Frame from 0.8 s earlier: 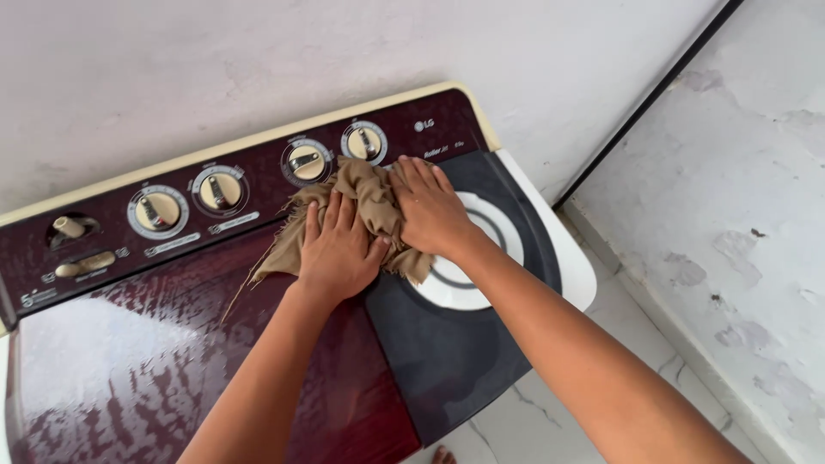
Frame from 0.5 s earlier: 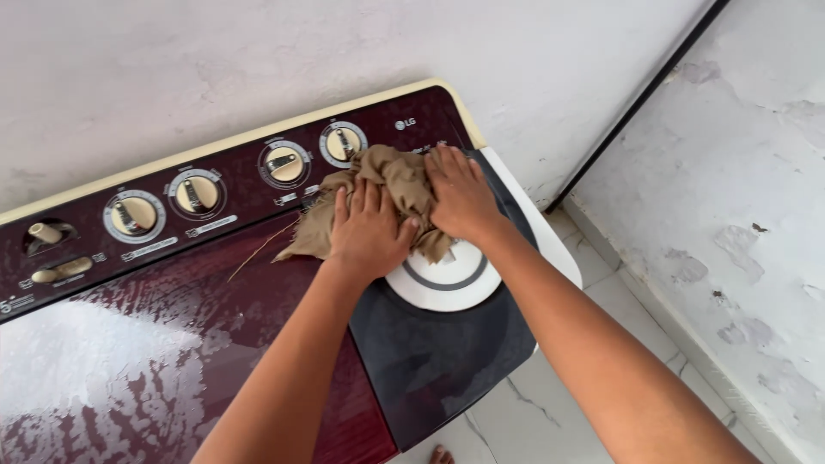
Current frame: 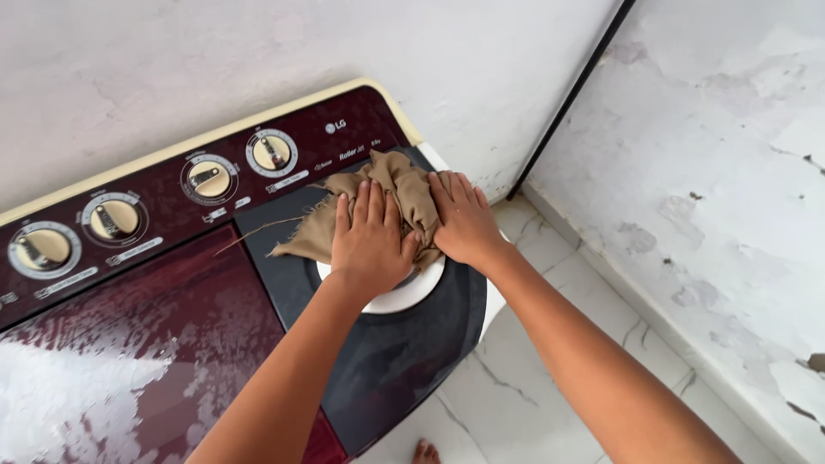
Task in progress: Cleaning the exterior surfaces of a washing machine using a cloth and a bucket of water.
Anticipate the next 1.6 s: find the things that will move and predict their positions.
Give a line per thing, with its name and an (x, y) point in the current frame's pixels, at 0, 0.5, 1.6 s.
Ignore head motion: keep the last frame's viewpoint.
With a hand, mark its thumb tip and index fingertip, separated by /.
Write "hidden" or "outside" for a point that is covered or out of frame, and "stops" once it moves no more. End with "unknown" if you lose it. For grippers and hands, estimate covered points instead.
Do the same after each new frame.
brown cleaning cloth: (380, 209) (372, 275) (398, 302)
left hand: (415, 232)/(386, 190) (400, 323)/(376, 270) (450, 325)/(405, 280)
right hand: (426, 214)/(435, 172) (395, 302)/(390, 234) (445, 307)/(415, 250)

